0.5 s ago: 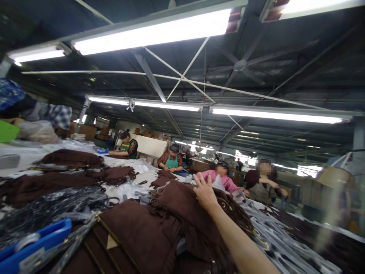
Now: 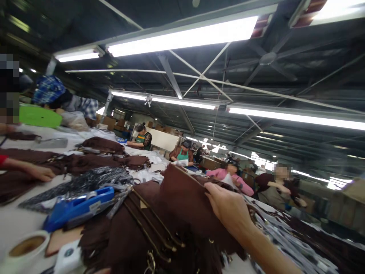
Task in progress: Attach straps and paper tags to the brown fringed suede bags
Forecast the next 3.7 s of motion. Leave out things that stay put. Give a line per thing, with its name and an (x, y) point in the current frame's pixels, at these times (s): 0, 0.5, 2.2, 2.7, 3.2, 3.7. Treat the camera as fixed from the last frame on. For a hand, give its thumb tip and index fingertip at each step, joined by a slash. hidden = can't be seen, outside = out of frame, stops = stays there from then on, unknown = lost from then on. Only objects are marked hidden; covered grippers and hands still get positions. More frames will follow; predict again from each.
brown fringed suede bag: (195, 207) outside outside outside outside outside
right hand: (209, 193)/(206, 195) outside outside outside outside outside

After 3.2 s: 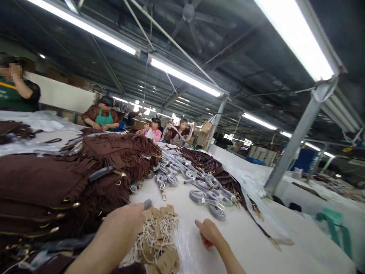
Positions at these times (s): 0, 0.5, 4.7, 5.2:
left hand: (153, 217)/(155, 223) (191, 254)/(191, 246) unknown
right hand: (194, 223)/(199, 236) (195, 228)/(193, 230) outside (49, 223)/(37, 237)

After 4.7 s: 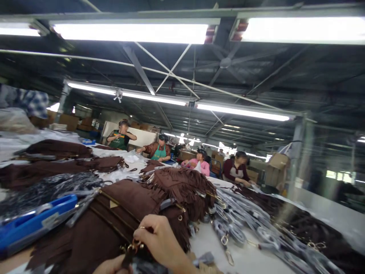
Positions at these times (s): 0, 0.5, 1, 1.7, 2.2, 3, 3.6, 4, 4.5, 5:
coiled plastic-wrapped strap with gold clasps: (140, 265) outside outside outside outside outside outside outside outside outside
right hand: (138, 233)/(136, 242) (153, 230)/(146, 238) (154, 245)/(145, 245) outside outside (142, 267)/outside (155, 250)/(151, 254) (149, 242)/(145, 251) (177, 225)/(176, 228) unknown

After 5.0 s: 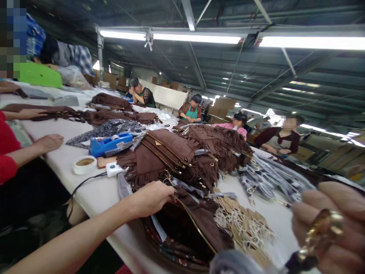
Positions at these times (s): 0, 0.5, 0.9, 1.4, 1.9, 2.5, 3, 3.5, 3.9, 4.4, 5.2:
brown fringed suede bag: (182, 228) (178, 219) (182, 214) (181, 208) (177, 210) (180, 214) (178, 211) (177, 212) (179, 214) (175, 209) (179, 212)
coiled plastic-wrapped strap with gold clasps: (189, 198) (171, 209) (172, 226) (169, 223) (169, 229) (169, 230) (168, 229) (166, 231) (167, 233) (167, 223) (174, 232)
left hand: (169, 199)/(170, 206) (172, 187)/(177, 192) (161, 209)/(164, 206) (159, 196)/(163, 192) (153, 202)/(165, 203) (149, 213)/(163, 208) (156, 212)/(162, 207) (157, 214)/(161, 209) (158, 212)/(163, 213) (161, 198)/(163, 207) (175, 213)/(176, 219)

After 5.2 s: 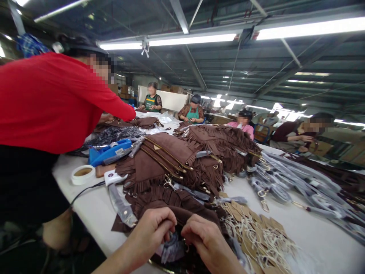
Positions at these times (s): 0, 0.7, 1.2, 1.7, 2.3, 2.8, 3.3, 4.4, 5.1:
brown fringed suede bag: (177, 225) (177, 221) (173, 217) (170, 213) (175, 221) stops
left hand: (173, 225)/(175, 233) (185, 229)/(185, 234) unknown
right hand: (189, 234)/(182, 243) (191, 211)/(186, 215) unknown

